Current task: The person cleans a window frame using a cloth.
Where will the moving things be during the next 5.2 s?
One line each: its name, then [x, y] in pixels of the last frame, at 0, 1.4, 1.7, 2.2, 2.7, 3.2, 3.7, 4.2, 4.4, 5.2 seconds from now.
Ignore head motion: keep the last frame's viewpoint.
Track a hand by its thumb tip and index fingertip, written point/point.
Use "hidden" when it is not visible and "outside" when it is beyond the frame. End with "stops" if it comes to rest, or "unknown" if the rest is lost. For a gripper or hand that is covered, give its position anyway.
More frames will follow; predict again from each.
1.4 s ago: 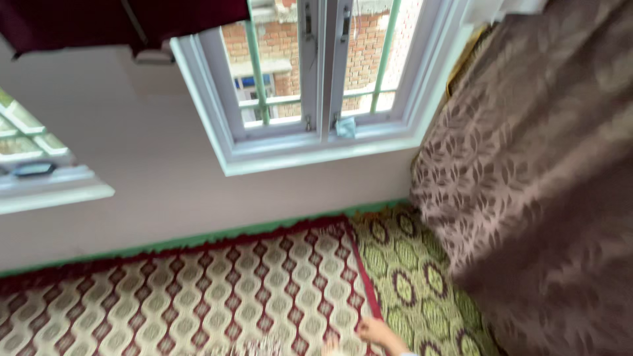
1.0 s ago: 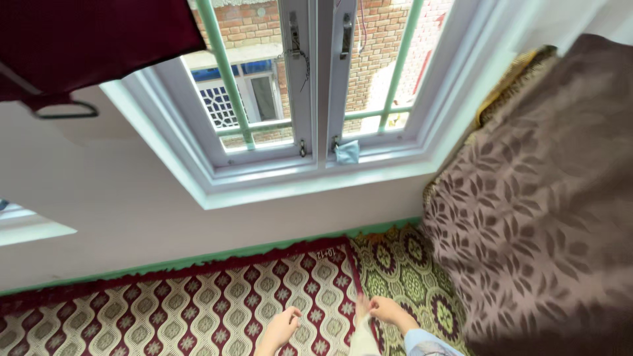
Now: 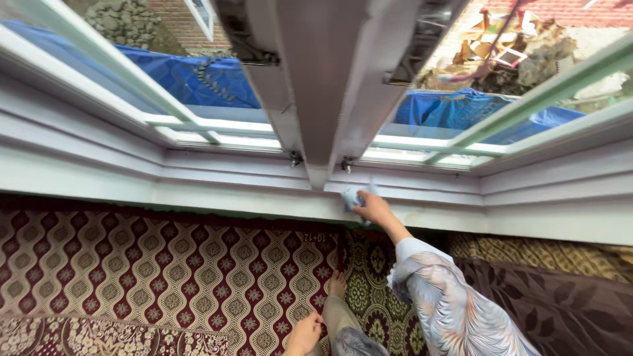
light blue cloth: [356, 199] [433, 174] [359, 177] [442, 192] [474, 181] [480, 207] [369, 204] [259, 201] [165, 202] [228, 169]
left hand: [319, 321]/[322, 316] [278, 270]/[283, 269] [303, 246]/[304, 243] [348, 226]/[357, 208] [356, 215]/[371, 188] [360, 215]/[373, 186] [336, 205]/[353, 195] [219, 256]/[228, 246] [183, 272]/[192, 262] [201, 271]/[208, 265]
right hand: [358, 209]/[357, 195] [423, 186]/[427, 184] [340, 186]/[346, 173] [429, 210]/[423, 194] [460, 196]/[465, 186] [469, 219]/[477, 212] [332, 220]/[334, 207] [263, 214]/[267, 197] [176, 216]/[176, 200] [241, 187]/[239, 167]

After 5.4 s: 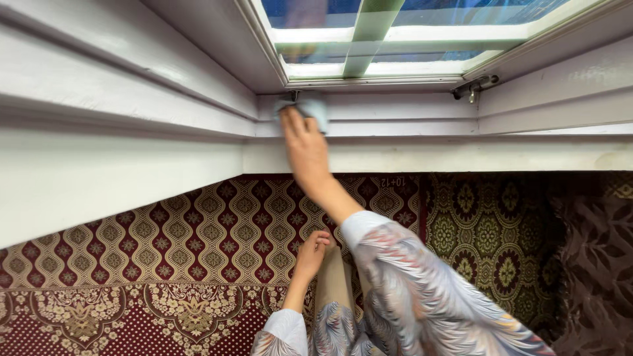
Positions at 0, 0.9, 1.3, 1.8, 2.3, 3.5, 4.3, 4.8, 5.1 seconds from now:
light blue cloth: [304, 112] [479, 173] [324, 152] [343, 245] outside hidden hidden hidden hidden
left hand: [321, 243]/[325, 234] [328, 259]/[332, 251] [308, 281]/[311, 273] [296, 241]/[302, 234] outside unknown
right hand: [298, 139]/[288, 109] [500, 166]/[503, 155] [320, 173]/[319, 172] [362, 230]/[355, 223] outside unknown

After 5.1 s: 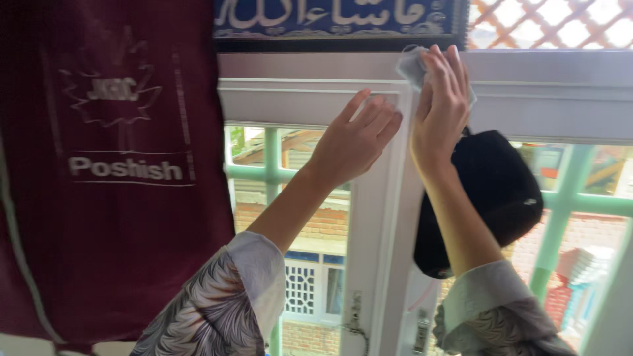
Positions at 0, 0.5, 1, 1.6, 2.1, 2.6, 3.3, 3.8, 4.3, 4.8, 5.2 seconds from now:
light blue cloth: [419, 71] [281, 74] [315, 77] [359, 243] outside [391, 312] outside outside outside outside outside
maroon garment bag: [109, 168] [45, 163] [74, 171] [216, 265] stops
left hand: [381, 135]/[395, 112] [237, 153]/[232, 130] [207, 170]/[204, 151] [416, 237]/[428, 206] outside/[384, 347] [385, 306]/[387, 295] outside outside outside outside outside
right hand: [434, 68]/[429, 52] [264, 75]/[251, 53] [307, 87]/[291, 72] [403, 246]/[405, 229] outside [393, 315]/[394, 304] outside outside outside outside outside

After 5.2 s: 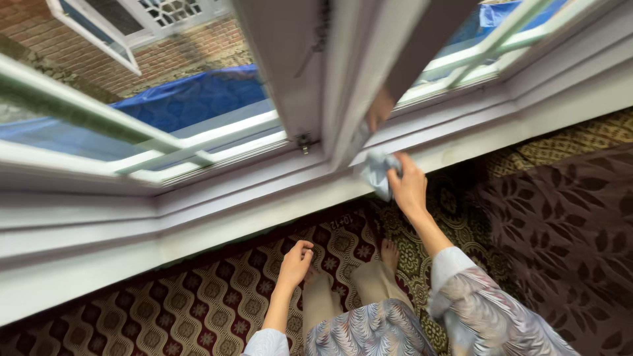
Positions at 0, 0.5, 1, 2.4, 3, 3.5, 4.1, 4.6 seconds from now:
light blue cloth: [378, 172] [484, 103] [474, 118] outside outside outside outside outside
left hand: [310, 252]/[310, 246] [376, 250]/[374, 245] [406, 234]/[403, 228] outside outside outside outside outside
right hand: [389, 172]/[389, 158] [482, 128]/[473, 105] [470, 127]/[470, 118] outside outside outside outside outside

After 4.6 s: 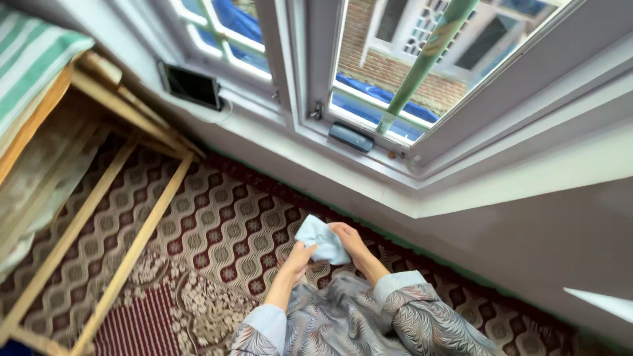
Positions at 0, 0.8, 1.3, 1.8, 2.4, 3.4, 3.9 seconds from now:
light blue cloth: [320, 240] [331, 179] [351, 175] [341, 327] outside outside outside
small orange object: [393, 155] [391, 156] hidden hidden hidden hidden outside
left hand: [317, 244]/[320, 240] [328, 182]/[329, 181] [346, 177]/[347, 178] [336, 324]/[339, 325] outside outside outside
right hand: [335, 227]/[330, 229] [379, 167]/[388, 151] [374, 200]/[379, 203] outside outside outside outside

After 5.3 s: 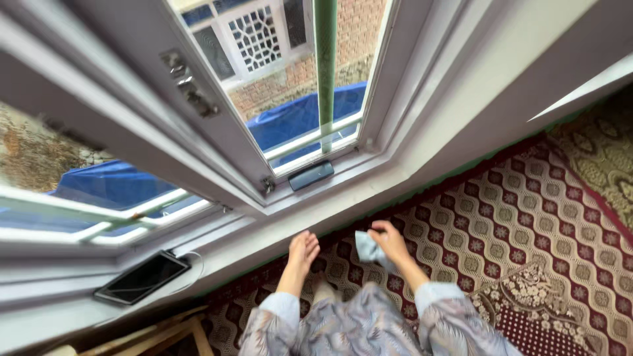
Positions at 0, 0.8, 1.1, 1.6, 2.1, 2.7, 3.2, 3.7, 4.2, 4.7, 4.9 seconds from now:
light blue cloth: [371, 249] [353, 163] [333, 175] [325, 200] [377, 180] [344, 159] [365, 150] [316, 171] [276, 187] stops
dark blue glasses case: [311, 175] [317, 182] [314, 191] [304, 208] [294, 218] [295, 264] [296, 252] [287, 269] [282, 272] [300, 267] [303, 263]
small clear bottle: [370, 144] [354, 147] [334, 155] [323, 183] [292, 196] [288, 242] [289, 231] [280, 248] [274, 252] [293, 247] [295, 244]
left hand: [306, 231]/[309, 229] [315, 180]/[304, 184] [311, 177]/[312, 177] [299, 200]/[307, 191] [287, 206]/[291, 200] [286, 255]/[289, 252] [286, 242]/[290, 240] [277, 257]/[282, 255] [271, 263]/[277, 261] [290, 257]/[294, 257] [292, 255]/[297, 253]
right hand: [372, 231]/[376, 223] [349, 154]/[354, 150] [328, 166]/[331, 153] [313, 188]/[312, 178] [384, 165]/[381, 165] [319, 173]/[329, 158] [351, 162]/[360, 151] [304, 191]/[305, 176] [267, 211]/[265, 192] [275, 205]/[267, 188] [280, 208]/[268, 191]

